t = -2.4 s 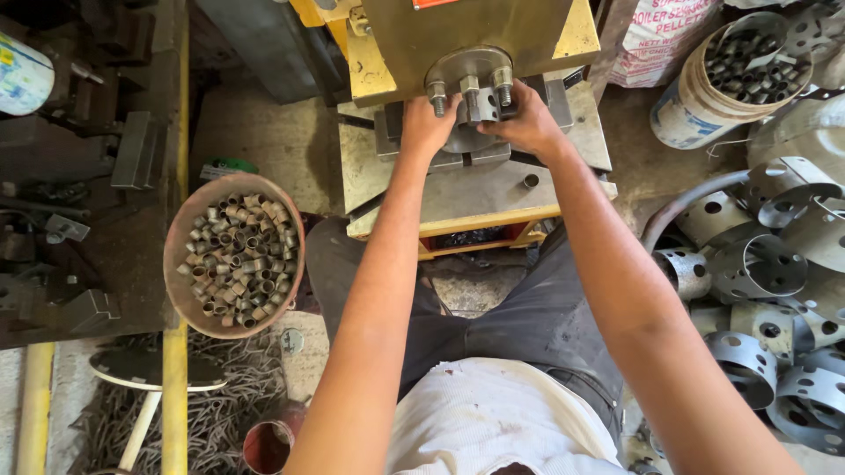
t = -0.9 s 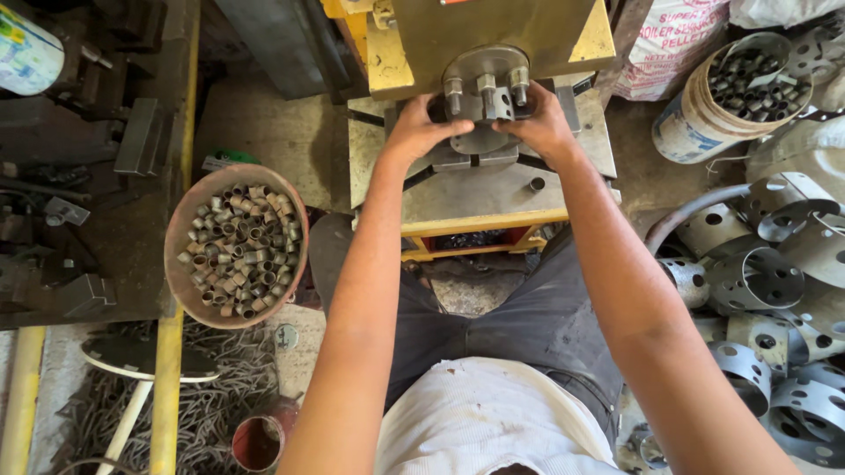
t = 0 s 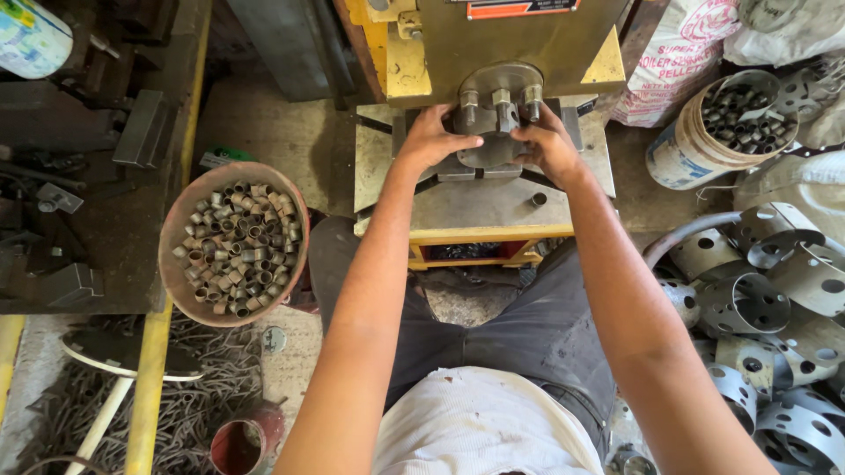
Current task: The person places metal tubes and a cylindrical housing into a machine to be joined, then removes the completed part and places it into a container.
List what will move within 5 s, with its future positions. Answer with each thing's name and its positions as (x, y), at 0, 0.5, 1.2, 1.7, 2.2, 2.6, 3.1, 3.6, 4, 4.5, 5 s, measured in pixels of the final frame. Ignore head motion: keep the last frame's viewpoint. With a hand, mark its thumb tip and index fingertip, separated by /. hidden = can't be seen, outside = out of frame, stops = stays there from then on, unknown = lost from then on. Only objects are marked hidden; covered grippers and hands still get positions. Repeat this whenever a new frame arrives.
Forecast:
perforated cylindrical metal housing: (490, 135) (489, 136) (490, 137) (497, 142) (479, 188) (469, 193) (452, 230) (441, 260) (460, 225) (494, 146) (504, 133)
short metal tube: (449, 121) (448, 123) (449, 125) (451, 130) (439, 184) (429, 193) (423, 206) (414, 244) (438, 195) hidden hidden
short metal tube: hidden hidden hidden hidden hidden hidden hidden hidden hidden (368, 193) (461, 126)
left hand: (479, 145)/(449, 104) (477, 146)/(458, 104) (476, 148)/(458, 102) (480, 154)/(459, 111) (467, 209)/(457, 156) (459, 214)/(445, 163) (424, 251)/(411, 203) (312, 249)/(298, 232) (281, 269)/(260, 264) (390, 193)/(374, 169) (491, 131)/(472, 117)
right hand: (519, 133)/(517, 99) (517, 138)/(515, 102) (518, 139)/(517, 109) (535, 136)/(530, 107) (516, 107)/(495, 125) (523, 104)/(507, 123) (483, 243)/(482, 195) (463, 282)/(461, 228) (481, 257)/(490, 207) (517, 174)/(535, 117) (513, 153)/(532, 121)

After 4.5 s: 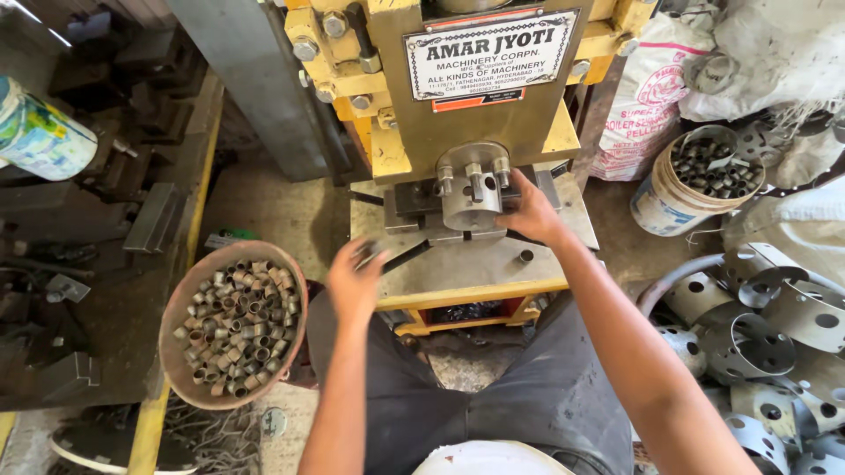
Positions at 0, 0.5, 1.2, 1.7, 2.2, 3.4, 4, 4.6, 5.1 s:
short metal tube: (366, 256) (440, 188) hidden hidden hidden (437, 178) (437, 178) (437, 182) (440, 199)
left hand: (385, 254)/(368, 235) (467, 188)/(448, 179) (473, 177)/(453, 166) (470, 162)/(447, 166) (467, 158)/(450, 148) (466, 197)/(436, 161) (465, 198)/(447, 164) (465, 199)/(441, 163) (473, 214)/(429, 170)
right hand: (496, 221)/(502, 172) (489, 204)/(500, 176) (489, 200)/(497, 166) (489, 194)/(495, 160) (489, 186)/(496, 159) (487, 186)/(494, 161) (486, 186)/(496, 163) (488, 189)/(498, 167) (496, 204)/(507, 164)

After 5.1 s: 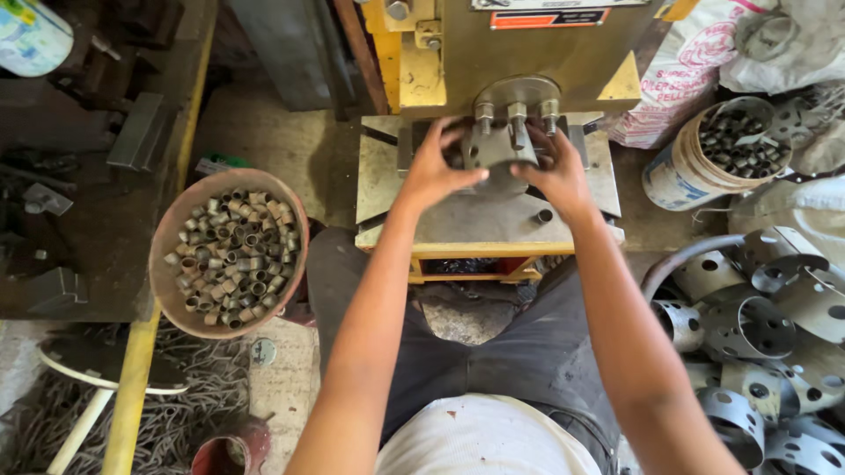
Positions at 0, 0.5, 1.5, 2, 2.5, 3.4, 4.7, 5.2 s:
perforated cylindrical metal housing: (499, 158) (476, 232) (496, 166) (503, 147) (503, 145) (501, 141) stops
short metal tube: (453, 154) (442, 220) (475, 194) hidden hidden hidden hidden hidden
short metal tube: hidden hidden (358, 194) (461, 131) hidden hidden (461, 129) (458, 128)
left hand: (486, 178)/(446, 119) (319, 244)/(306, 224) (377, 192)/(366, 183) (484, 124)/(477, 118) (503, 122)/(486, 112) (498, 116)/(477, 106) (487, 153)/(464, 103) (484, 150)/(466, 105)
right hand: (513, 171)/(534, 127) (489, 250)/(500, 206) (511, 190)/(530, 140) (511, 158)/(525, 127) (511, 156)/(523, 127) (512, 150)/(525, 120) stops

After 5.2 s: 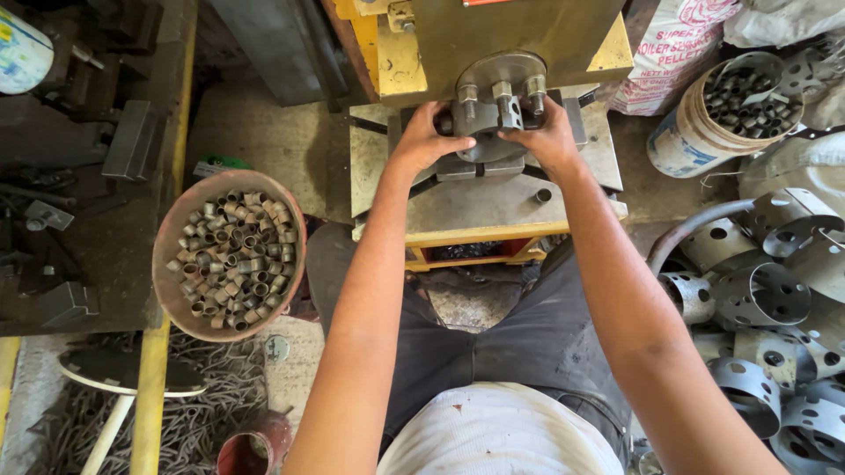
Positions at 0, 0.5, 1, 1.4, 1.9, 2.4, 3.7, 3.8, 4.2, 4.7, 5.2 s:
perforated cylindrical metal housing: (488, 128) (488, 130) (488, 132) (487, 130) (491, 134) (448, 201) (496, 133) (496, 134) (496, 123) stops
short metal tube: (444, 123) (443, 124) (443, 124) (443, 122) (445, 152) (414, 188) hidden hidden hidden hidden hidden
left hand: (472, 144)/(451, 98) (471, 145)/(446, 98) (471, 147)/(453, 101) (470, 146)/(456, 99) (468, 177)/(447, 127) (317, 218)/(295, 197) (483, 115)/(467, 111) (483, 112)/(462, 102) (486, 119)/(466, 92) (479, 135)/(451, 82) (482, 95)/(465, 82)
right hand: (502, 137)/(513, 104) (502, 137)/(513, 107) (502, 139)/(511, 107) (503, 140)/(510, 107) (512, 167)/(536, 111) (471, 223)/(476, 171) (499, 140)/(518, 114) (500, 141)/(517, 112) (507, 137)/(523, 92) (508, 130)/(518, 97) (512, 131)/(519, 94)

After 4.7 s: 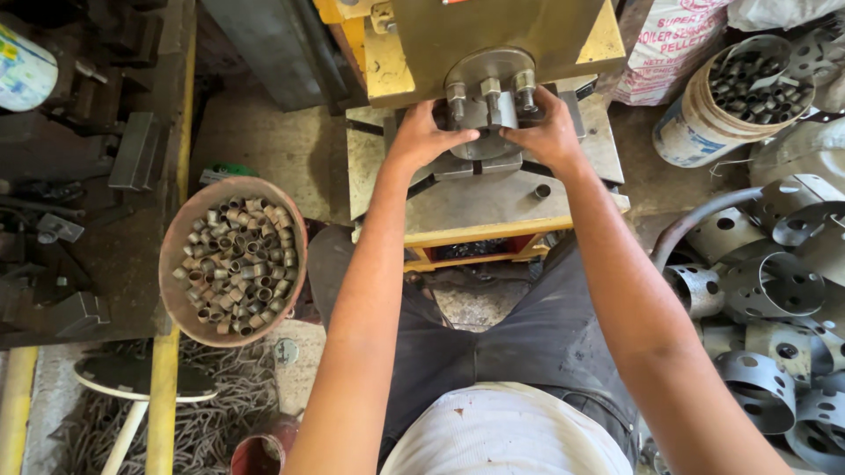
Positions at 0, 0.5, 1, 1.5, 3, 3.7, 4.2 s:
left hand: (475, 138)/(446, 87) (477, 98)/(460, 86) (475, 98)/(463, 86) (473, 102)/(454, 82) (487, 105)/(469, 85) (492, 100)/(470, 83) (491, 102)/(473, 111)

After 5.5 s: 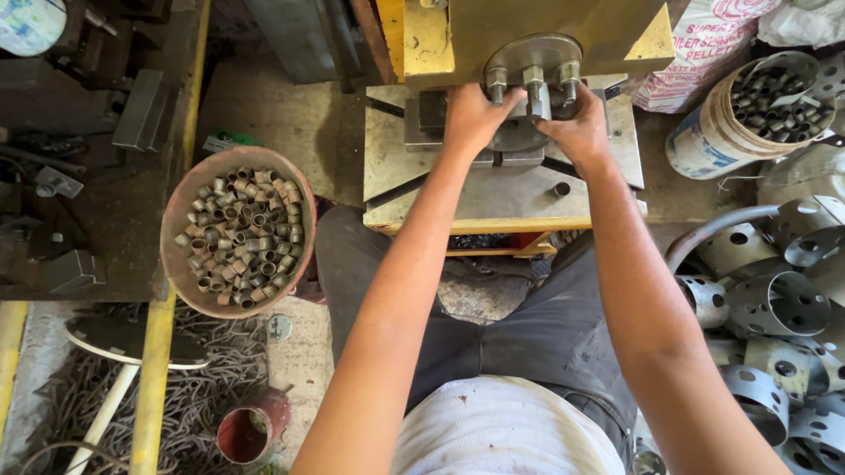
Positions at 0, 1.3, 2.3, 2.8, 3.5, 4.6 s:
perforated cylindrical metal housing: (523, 116) (509, 117) (509, 118) (507, 119) (517, 258) (649, 406)
short metal tube: hidden (463, 104) (460, 107) (461, 108) (503, 313) (567, 372)
left hand: (521, 95)/(497, 70) (500, 132)/(474, 73) (497, 134)/(473, 79) (495, 139)/(479, 101) (492, 332)/(486, 294) (592, 446)/(597, 447)
right hand: (535, 122)/(546, 89) (531, 126)/(539, 91) (527, 124)/(539, 93) (528, 126)/(540, 97) (549, 270)/(567, 274) (683, 431)/(744, 427)

